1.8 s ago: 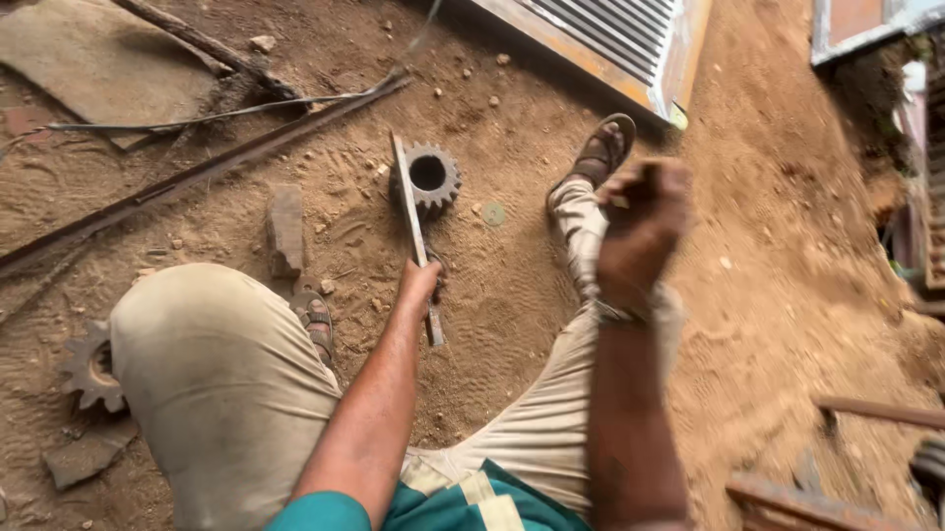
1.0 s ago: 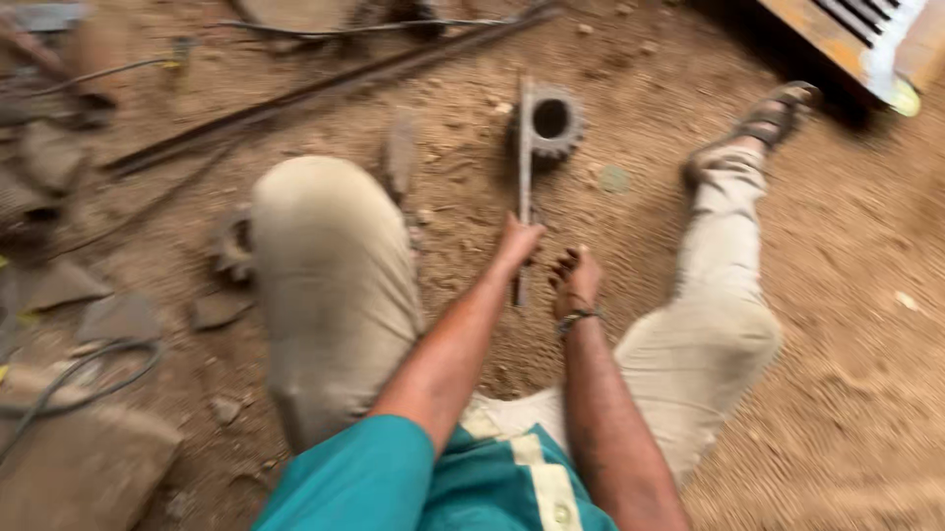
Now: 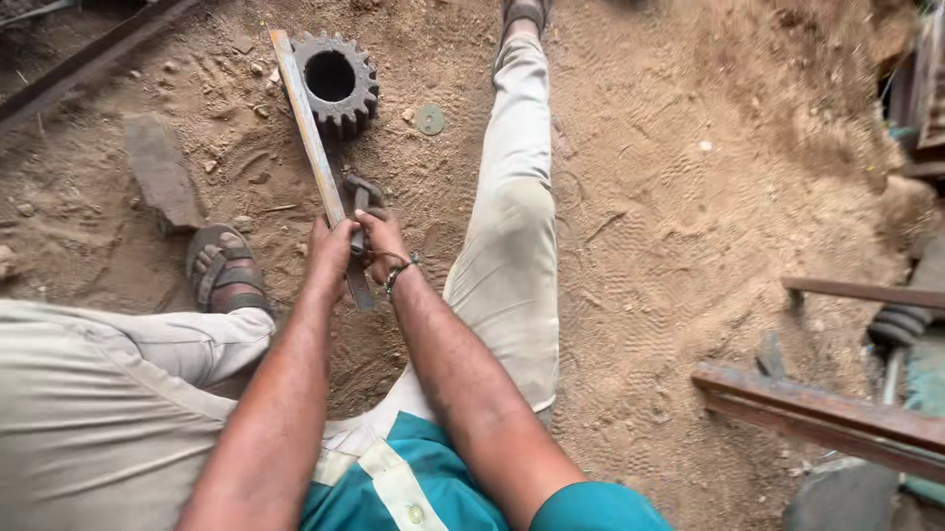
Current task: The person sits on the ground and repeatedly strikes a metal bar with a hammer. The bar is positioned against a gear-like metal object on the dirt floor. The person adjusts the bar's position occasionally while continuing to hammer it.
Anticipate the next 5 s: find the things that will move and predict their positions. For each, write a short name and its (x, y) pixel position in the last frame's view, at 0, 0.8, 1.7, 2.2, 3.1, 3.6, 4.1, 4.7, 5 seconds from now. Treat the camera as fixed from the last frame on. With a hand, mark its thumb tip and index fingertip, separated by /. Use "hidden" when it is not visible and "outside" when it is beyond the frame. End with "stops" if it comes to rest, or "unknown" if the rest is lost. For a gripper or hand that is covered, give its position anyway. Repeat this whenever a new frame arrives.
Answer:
rusty angle iron bar: (322, 170) (326, 161) (323, 146) (314, 150) (341, 163) (335, 160) (331, 154) (327, 156) (287, 154)
metal hammer: (360, 215) (372, 223) (371, 224) (370, 224) (402, 163) (370, 128) (378, 147) outside (349, 78)
left hand: (352, 222)/(346, 215) (363, 204)/(359, 210) (355, 177)/(354, 186) (337, 229)/(307, 224) (349, 217)/(353, 231) (345, 219)/(362, 244) (353, 243)/(348, 257) (339, 246)/(331, 258) (325, 244)/(320, 255)
right hand: (360, 210)/(361, 211) (376, 222)/(369, 230) (379, 232)/(371, 240) (374, 238)/(371, 237) (395, 191)/(398, 193) (374, 180)/(381, 187) (381, 187)/(379, 204) (363, 66)/(368, 76) (367, 121)/(373, 120)

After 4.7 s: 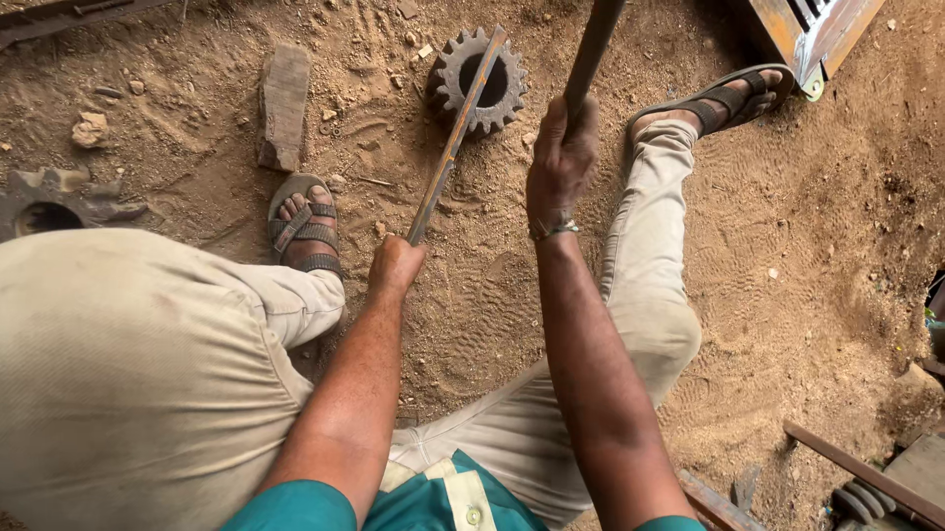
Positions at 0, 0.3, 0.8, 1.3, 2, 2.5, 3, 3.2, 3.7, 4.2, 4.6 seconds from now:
rusty angle iron bar: (447, 155) (409, 137) (445, 151) (450, 163) (452, 167) (454, 167) (454, 160) (462, 156) (452, 188) (459, 186) (471, 208)
metal hammer: (594, 47) (511, 96) (548, 126) (535, 120) (543, 107) (532, 153) (518, 188) stops
left hand: (423, 248)/(408, 254) (409, 240)/(398, 247) (428, 249)/(418, 252) (430, 262)/(421, 267) (421, 256)/(408, 260) (424, 255)/(411, 260) (433, 248)/(409, 232) (446, 247)/(425, 239) (448, 257)/(438, 256) (438, 270)/(421, 263) (469, 273)/(449, 266)
right hand: (557, 112)/(551, 118) (511, 145)/(512, 143) (534, 163)/(524, 179) (527, 160)/(517, 176) (532, 151)/(537, 144) (519, 187)/(515, 200) (508, 216)/(504, 225) (503, 224)/(499, 235) (502, 222)/(500, 236) (506, 222)/(499, 236) (518, 208)/(504, 225)

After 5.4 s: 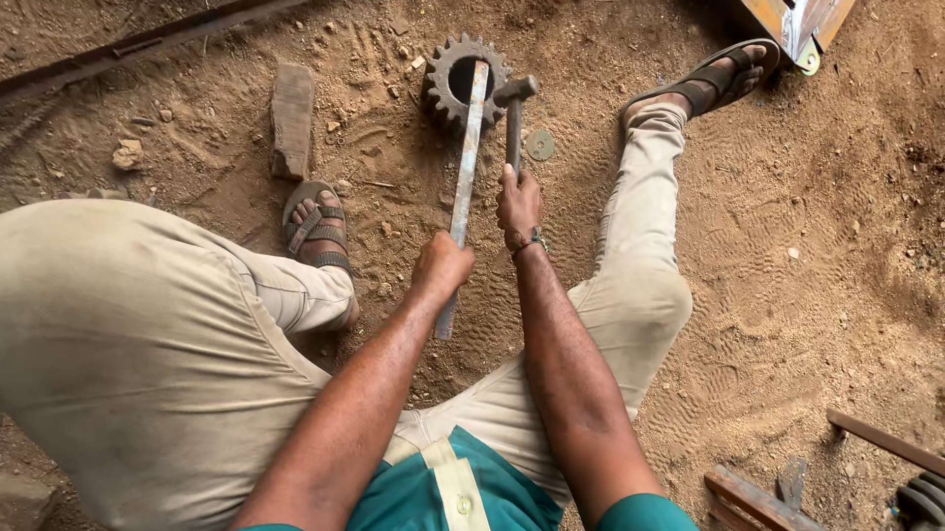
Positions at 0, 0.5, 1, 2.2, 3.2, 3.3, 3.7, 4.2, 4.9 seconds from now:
rusty angle iron bar: (462, 199) (462, 195) (455, 195) (456, 183) (454, 176) (454, 175) (454, 181) (460, 198) (479, 202)
metal hammer: (514, 133) (530, 77) (514, 117) (521, 128) (547, 56) (558, 33) (542, 131) (519, 163) (505, 201)
left hand: (466, 255)/(452, 251) (463, 256)/(452, 251) (449, 261)/(435, 243) (452, 247)/(440, 249) (448, 253)/(434, 250) (448, 253)/(433, 251) (448, 254)/(433, 251) (460, 249)/(454, 233) (489, 215)/(503, 222)
right hand: (510, 167)/(505, 180) (522, 126)/(520, 133) (511, 154)/(514, 158) (520, 158)/(510, 171) (534, 109)/(532, 119) (536, 102)/(534, 108) (532, 159)/(526, 171) (514, 189)/(506, 199) (502, 219)/(488, 223)

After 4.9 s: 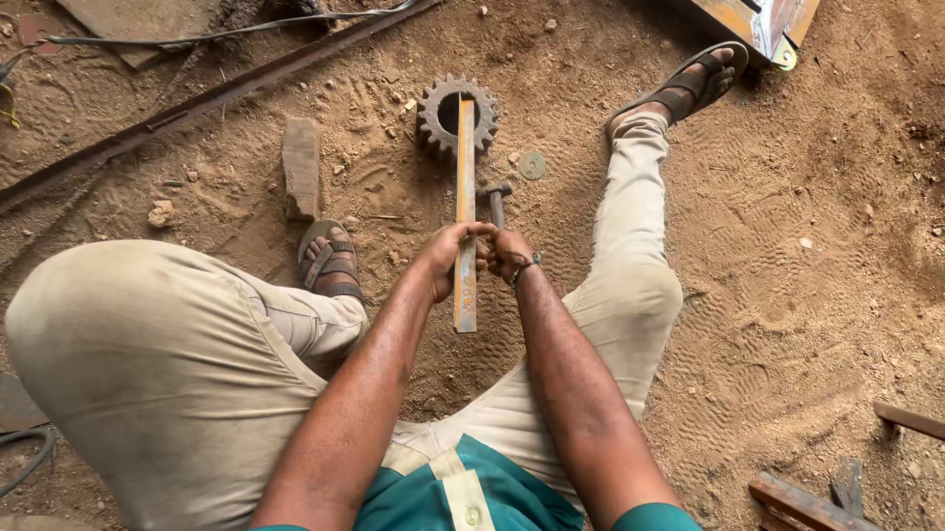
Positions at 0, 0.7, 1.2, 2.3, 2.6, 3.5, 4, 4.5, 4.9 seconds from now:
rusty angle iron bar: (465, 214) (462, 204) (469, 207) (496, 201) (489, 200) (474, 228) (456, 225) (471, 222) (471, 221)
metal hammer: (498, 214) (498, 213) (497, 214) (509, 192) (504, 194) (495, 211) (474, 230) (456, 222) (457, 222)
left hand: (474, 225)/(491, 230) (463, 208)/(482, 215) (472, 214)/(487, 222) (505, 198)/(513, 199) (498, 202)/(506, 204) (475, 237)/(487, 254) (447, 220)/(473, 241) (446, 221)/(465, 241) (436, 221)/(478, 252)
right hand: (497, 232)/(485, 237) (491, 227)/(487, 239) (492, 227)/(482, 238) (489, 226)/(477, 237) (490, 226)/(475, 236) (495, 223)/(482, 241) (490, 222)/(466, 244) (465, 240)/(484, 235) (476, 247)/(478, 234)

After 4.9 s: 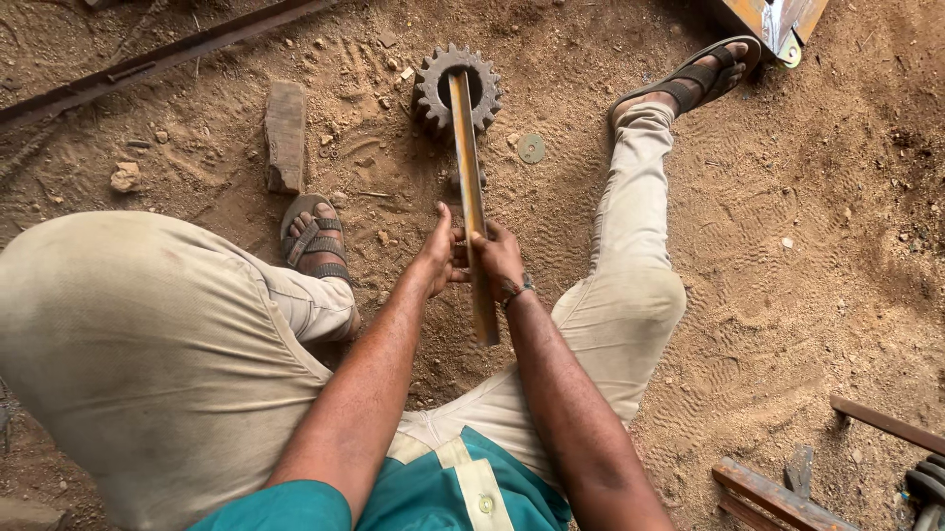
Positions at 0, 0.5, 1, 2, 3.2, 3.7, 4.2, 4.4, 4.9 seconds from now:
rusty angle iron bar: (472, 207) (495, 178) (470, 179) (460, 179) (473, 175) (453, 177) stops
metal hammer: (458, 207) (459, 214) (434, 186) (443, 90) (443, 38) (433, 84) (426, 86) (419, 108) (429, 77)
left hand: (437, 205)/(477, 238) (458, 245)/(439, 238) (433, 214)/(432, 228) (439, 154)/(426, 137) (449, 104)/(446, 94) (429, 150)/(422, 139) (427, 162)/(416, 147) (415, 167)/(409, 161) (434, 149)/(426, 137)
right hand: (477, 234)/(479, 220) (497, 215)/(509, 196) (478, 220)/(485, 216) (458, 224)/(460, 220) (460, 218)/(463, 238) (451, 228)/(458, 245) stops

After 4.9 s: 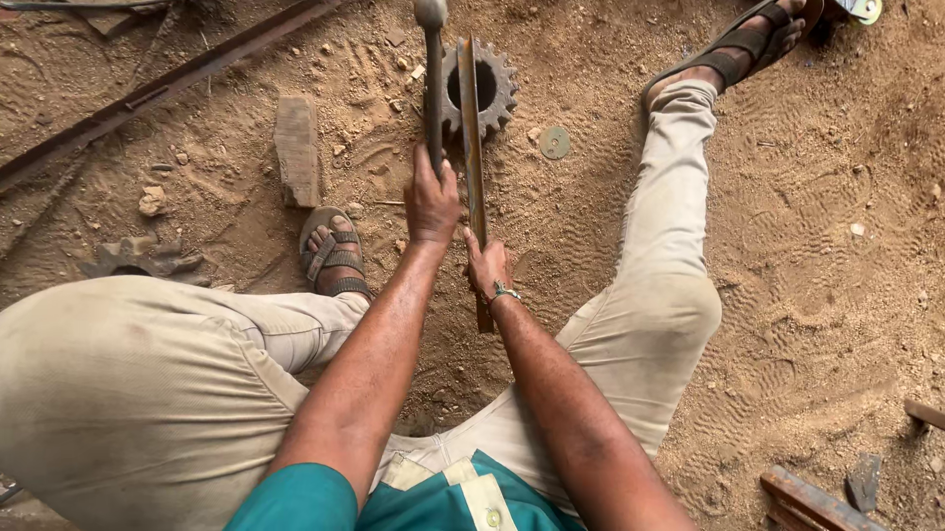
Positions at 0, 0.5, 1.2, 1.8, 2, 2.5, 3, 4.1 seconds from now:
metal hammer: (433, 86) (440, 108) (422, 71) (400, 64) (431, 118) (423, 108) (429, 67) (442, 127)
left hand: (441, 162)/(434, 149) (439, 176)/(436, 163) (434, 148)/(433, 141) (423, 140)/(418, 133) (430, 175)/(423, 165) (432, 177)/(430, 172) (439, 149)/(436, 135) (452, 179)/(443, 180)
right hand: (466, 231)/(472, 255) (463, 236)/(468, 253) (458, 238)/(469, 263) (460, 238)/(472, 261) (456, 238)/(470, 258) (462, 239)/(474, 255) (464, 236)/(471, 262) (483, 213)/(472, 241)

